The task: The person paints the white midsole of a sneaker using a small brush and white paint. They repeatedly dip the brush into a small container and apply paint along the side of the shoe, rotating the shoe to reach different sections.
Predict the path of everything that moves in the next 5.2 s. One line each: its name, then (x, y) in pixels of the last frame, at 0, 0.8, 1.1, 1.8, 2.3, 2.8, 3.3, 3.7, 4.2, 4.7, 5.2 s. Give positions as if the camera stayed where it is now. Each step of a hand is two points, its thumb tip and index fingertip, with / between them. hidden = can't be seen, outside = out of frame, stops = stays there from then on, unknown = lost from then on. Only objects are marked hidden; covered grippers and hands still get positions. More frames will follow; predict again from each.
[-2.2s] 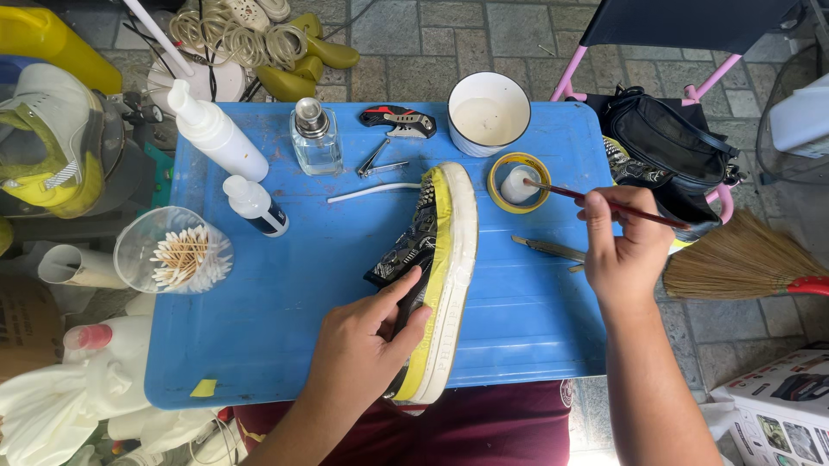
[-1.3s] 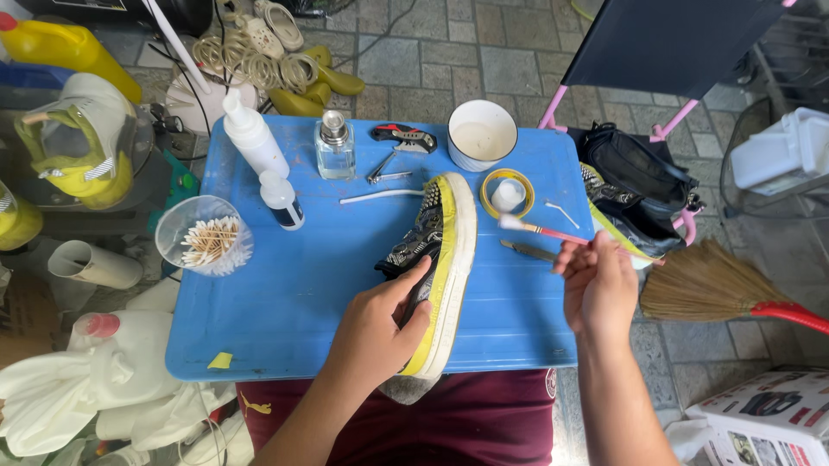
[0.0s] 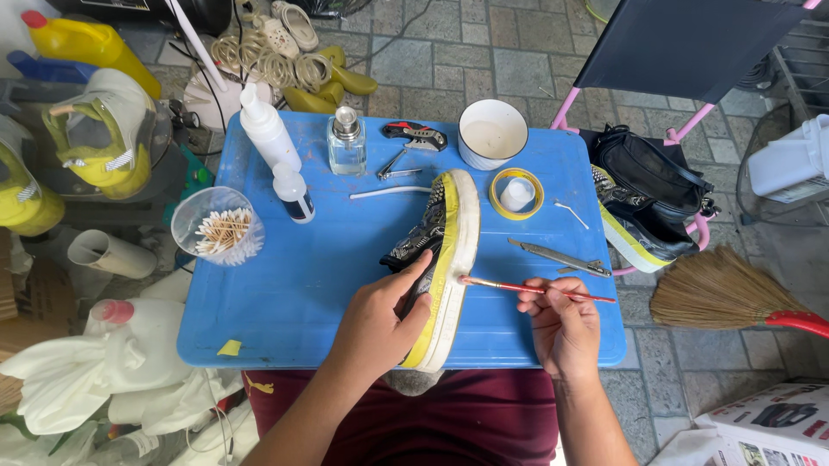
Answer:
small red paintbrush: (538, 290) (532, 284) (532, 281) (533, 290) (539, 300) (545, 291) (546, 285) (545, 293) (575, 263) (587, 197) (603, 197)
right hand: (555, 291)/(553, 289) (552, 284)/(547, 285) (553, 281)/(549, 283) (553, 292)/(550, 289) (550, 303)/(550, 296) (564, 293)/(560, 290) (566, 287)/(562, 285) (564, 292)/(561, 289) (592, 263)/(588, 267) (574, 190)/(585, 197) (611, 184)/(607, 193)

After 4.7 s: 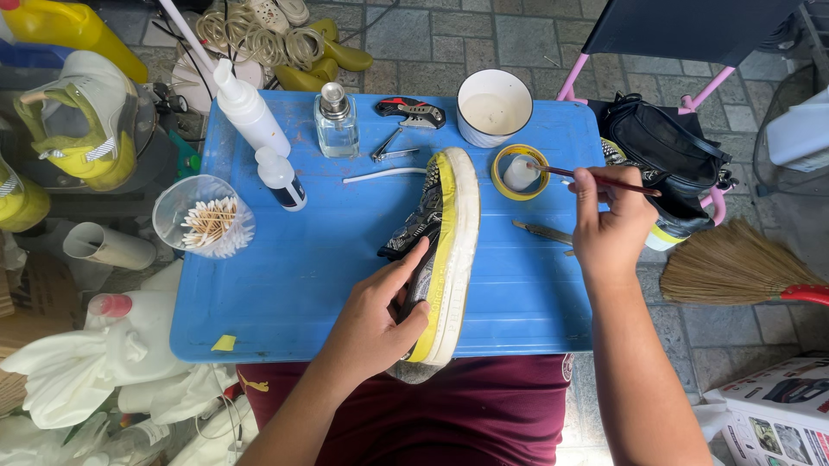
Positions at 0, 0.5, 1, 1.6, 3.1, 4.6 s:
small red paintbrush: (595, 179) (612, 177) (580, 241) (555, 295) (558, 272) (574, 293)
right hand: (581, 171)/(592, 178) (621, 162)/(617, 172) (609, 231)/(593, 241) (565, 295)/(566, 289) (575, 269)/(571, 268) (585, 291)/(587, 288)

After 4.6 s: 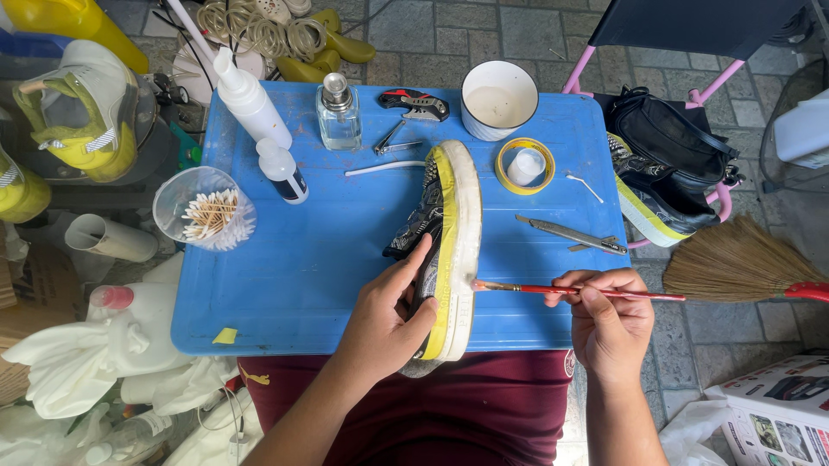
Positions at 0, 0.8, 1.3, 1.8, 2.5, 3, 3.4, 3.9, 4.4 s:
small red paintbrush: (579, 291) (585, 284) (573, 300) (572, 274) (574, 309) (571, 276) (571, 279) (564, 288) (570, 271)
right hand: (590, 289)/(592, 286) (594, 283)/(598, 278) (576, 299)/(581, 293) (564, 276)/(580, 265) (567, 310)/(573, 303) (571, 278)/(581, 270) (574, 282)/(582, 274) (569, 289)/(573, 282) (575, 268)/(581, 263)

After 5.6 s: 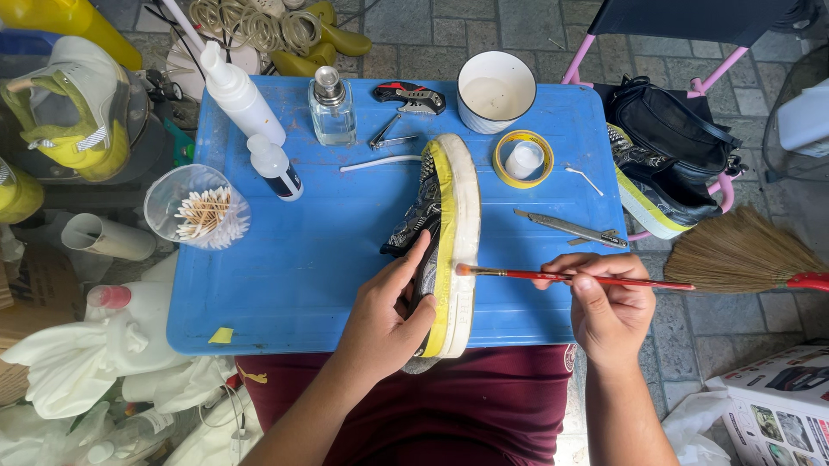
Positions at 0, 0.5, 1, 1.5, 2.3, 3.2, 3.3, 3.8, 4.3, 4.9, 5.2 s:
small red paintbrush: (575, 278) (641, 218) (599, 155) (619, 168) (564, 307) (567, 295) (567, 299) (566, 293) (570, 283) (564, 285) (557, 285)
right hand: (582, 280)/(586, 271) (641, 209)/(655, 210) (583, 142)/(596, 157) (629, 153)/(627, 166) (582, 310)/(580, 300) (586, 297)/(583, 292) (592, 298)/(586, 293) (589, 289)/(586, 286) (593, 281)/(588, 282) (587, 277)/(581, 277) (577, 284)/(575, 279)

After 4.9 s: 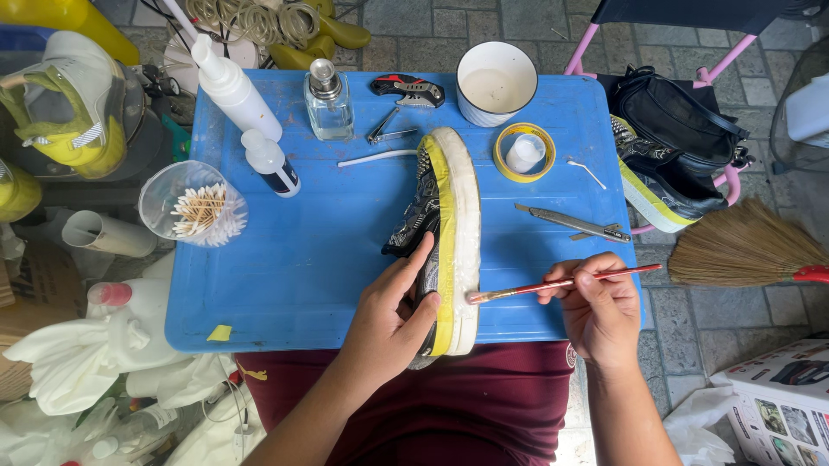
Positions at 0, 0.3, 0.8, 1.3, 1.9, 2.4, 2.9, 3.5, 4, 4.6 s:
black sneaker with white sole and yellow tape: (443, 239) (444, 240) (443, 240) (442, 241) (441, 239) (441, 240) (442, 240) (451, 241) (473, 240) (482, 231)
small red paintbrush: (565, 282) (558, 283) (568, 293) (563, 302) (566, 280) (573, 277) (624, 161) (622, 163) (631, 280) (628, 294)
left hand: (439, 297)/(429, 234) (439, 298)/(429, 234) (439, 297)/(429, 233) (438, 297)/(428, 234) (437, 298)/(426, 235) (437, 299)/(427, 235) (435, 317)/(422, 296) (444, 330)/(440, 297) (489, 324)/(480, 292) (506, 309)/(493, 273)
right hand: (588, 274)/(582, 274) (578, 281)/(576, 276) (588, 288)/(585, 285) (576, 297)/(577, 295) (589, 274)/(588, 271) (595, 272)/(591, 269) (611, 149)/(623, 162) (638, 151)/(635, 160) (670, 273)/(655, 278) (655, 292)/(650, 288)

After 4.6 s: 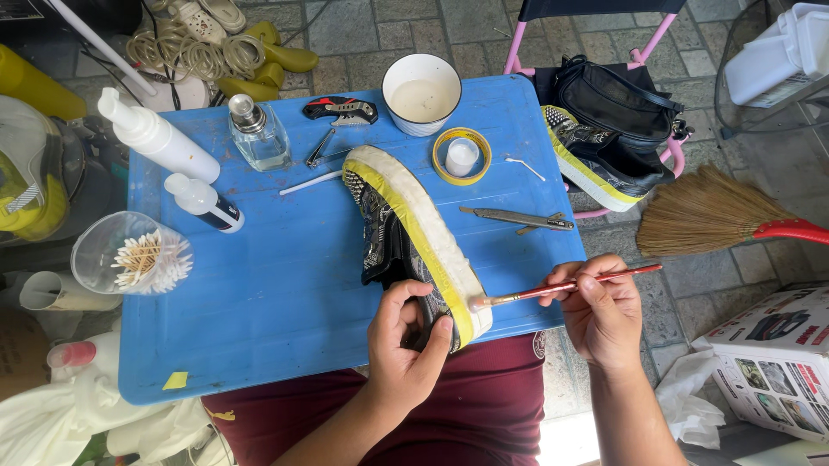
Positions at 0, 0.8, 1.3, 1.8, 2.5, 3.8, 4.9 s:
black sneaker with white sole and yellow tape: (412, 246) (412, 246) (411, 248) (414, 248) (414, 247) (413, 247) (394, 264)
small red paintbrush: (567, 286) (564, 271) (554, 255) (570, 260) (571, 277) (579, 279) (543, 144)
left hand: (446, 319)/(427, 286) (448, 319)/(428, 291) (447, 321)/(428, 292) (449, 320)/(430, 291) (449, 319)/(430, 290) (456, 331)/(433, 291) (477, 348)/(448, 314)
right hand: (591, 281)/(587, 278) (589, 262)/(583, 262) (578, 248)/(575, 246) (592, 255)/(587, 253) (593, 272)/(591, 269) (605, 271)/(600, 270) (542, 131)/(542, 139)

